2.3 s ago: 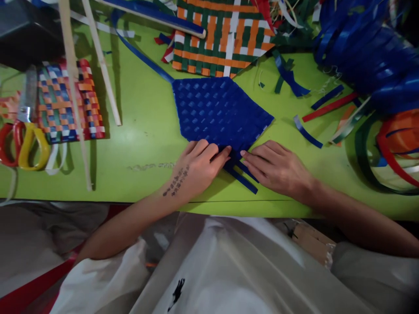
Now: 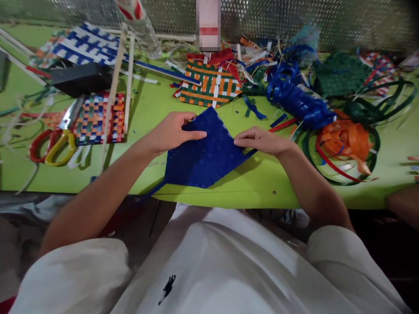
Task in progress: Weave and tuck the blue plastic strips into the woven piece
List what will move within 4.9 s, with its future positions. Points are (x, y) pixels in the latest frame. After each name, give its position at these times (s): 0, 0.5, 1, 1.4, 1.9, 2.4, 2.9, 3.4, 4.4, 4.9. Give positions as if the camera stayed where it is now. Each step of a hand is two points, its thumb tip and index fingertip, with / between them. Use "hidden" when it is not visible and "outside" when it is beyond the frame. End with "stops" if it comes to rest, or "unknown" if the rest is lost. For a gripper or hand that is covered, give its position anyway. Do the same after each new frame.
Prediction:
blue woven plastic piece: (204, 153) (201, 157) (200, 161) (203, 157) (207, 158) (206, 160) (203, 156) (223, 156) (219, 171) (216, 180)
right hand: (231, 148)/(234, 152) (225, 146)/(237, 153) (223, 152)/(239, 158) (225, 148)/(232, 156) (224, 149)/(235, 155) (224, 152)/(233, 157) (242, 127)/(238, 119) (239, 127)/(238, 127) (226, 145)/(228, 145) (227, 146)/(230, 140)

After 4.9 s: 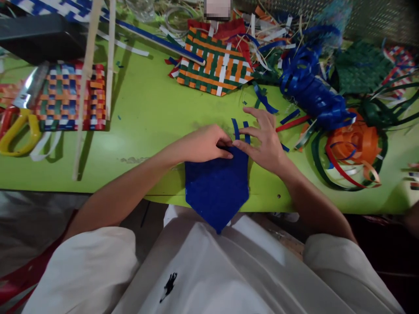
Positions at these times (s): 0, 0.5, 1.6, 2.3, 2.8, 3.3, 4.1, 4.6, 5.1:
blue woven plastic piece: (217, 181) (217, 173) (220, 167) (224, 161) (222, 160) (229, 160) (238, 168) stops
left hand: (232, 157)/(230, 156) (226, 143)/(229, 138) (228, 128)/(224, 132) (227, 121)/(220, 124) (230, 121)/(222, 125) (225, 101)/(216, 115) (232, 131)/(224, 134) (228, 133)/(225, 136) (228, 134)/(225, 136)
right hand: (232, 142)/(235, 136) (237, 144)/(229, 146) (241, 141)/(229, 134) (231, 148)/(234, 140) (231, 148)/(239, 145) (236, 150)/(239, 135) (239, 153)/(243, 138) (237, 148)/(240, 131) (234, 150)/(238, 133)

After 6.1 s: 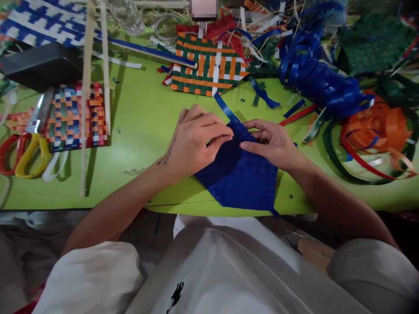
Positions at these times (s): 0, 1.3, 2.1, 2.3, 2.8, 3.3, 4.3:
blue woven plastic piece: (238, 171) (236, 175) (235, 178) (236, 173) (230, 166) (201, 156) (193, 142)
left hand: (232, 133)/(232, 138) (223, 130)/(227, 140) (220, 138)/(231, 144) (226, 135)/(233, 135) (234, 129)/(225, 122) (224, 134)/(228, 134) (209, 172)/(216, 161)
right hand: (235, 149)/(237, 130) (232, 153)/(231, 137) (230, 153)/(229, 139) (232, 151)/(230, 135) (237, 139)/(240, 122) (244, 131)/(237, 126) (225, 152)/(230, 153)

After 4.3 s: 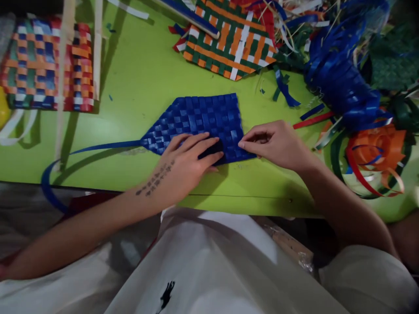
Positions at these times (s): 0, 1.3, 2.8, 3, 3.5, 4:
left hand: (214, 164)/(223, 154) (219, 168)/(226, 158) (206, 166)/(225, 159) (197, 166)/(223, 160) stops
right hand: (237, 146)/(240, 147) (239, 148)/(239, 149) (246, 148)/(234, 151) (252, 152)/(235, 157) (252, 154)/(235, 160) (238, 156)/(233, 158)

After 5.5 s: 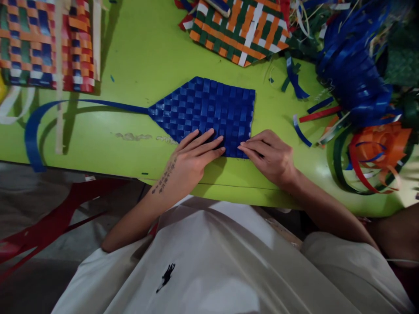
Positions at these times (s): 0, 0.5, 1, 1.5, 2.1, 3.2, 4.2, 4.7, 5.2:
left hand: (204, 152)/(227, 151) (203, 153)/(229, 151) (213, 146)/(227, 149) (238, 138)/(237, 145) (235, 138)/(240, 145) (237, 137)/(237, 145) (239, 137)/(236, 146) (239, 138)/(239, 147) (235, 137)/(237, 144)
right hand: (240, 148)/(237, 148) (244, 150)/(235, 151) (249, 141)/(242, 141) (252, 143)/(244, 145) (251, 147)/(244, 151) (250, 146)/(247, 150) (251, 141)/(250, 145) (251, 144)/(251, 147) (248, 146)/(247, 145)

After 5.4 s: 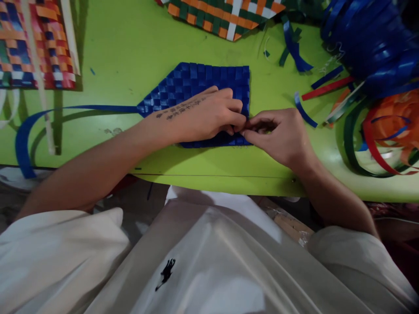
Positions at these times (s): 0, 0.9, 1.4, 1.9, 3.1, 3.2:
left hand: (233, 125)/(234, 132) (234, 125)/(232, 129) (226, 138)/(232, 121) (221, 139)/(233, 120) (241, 130)/(232, 121) (238, 128)/(235, 130)

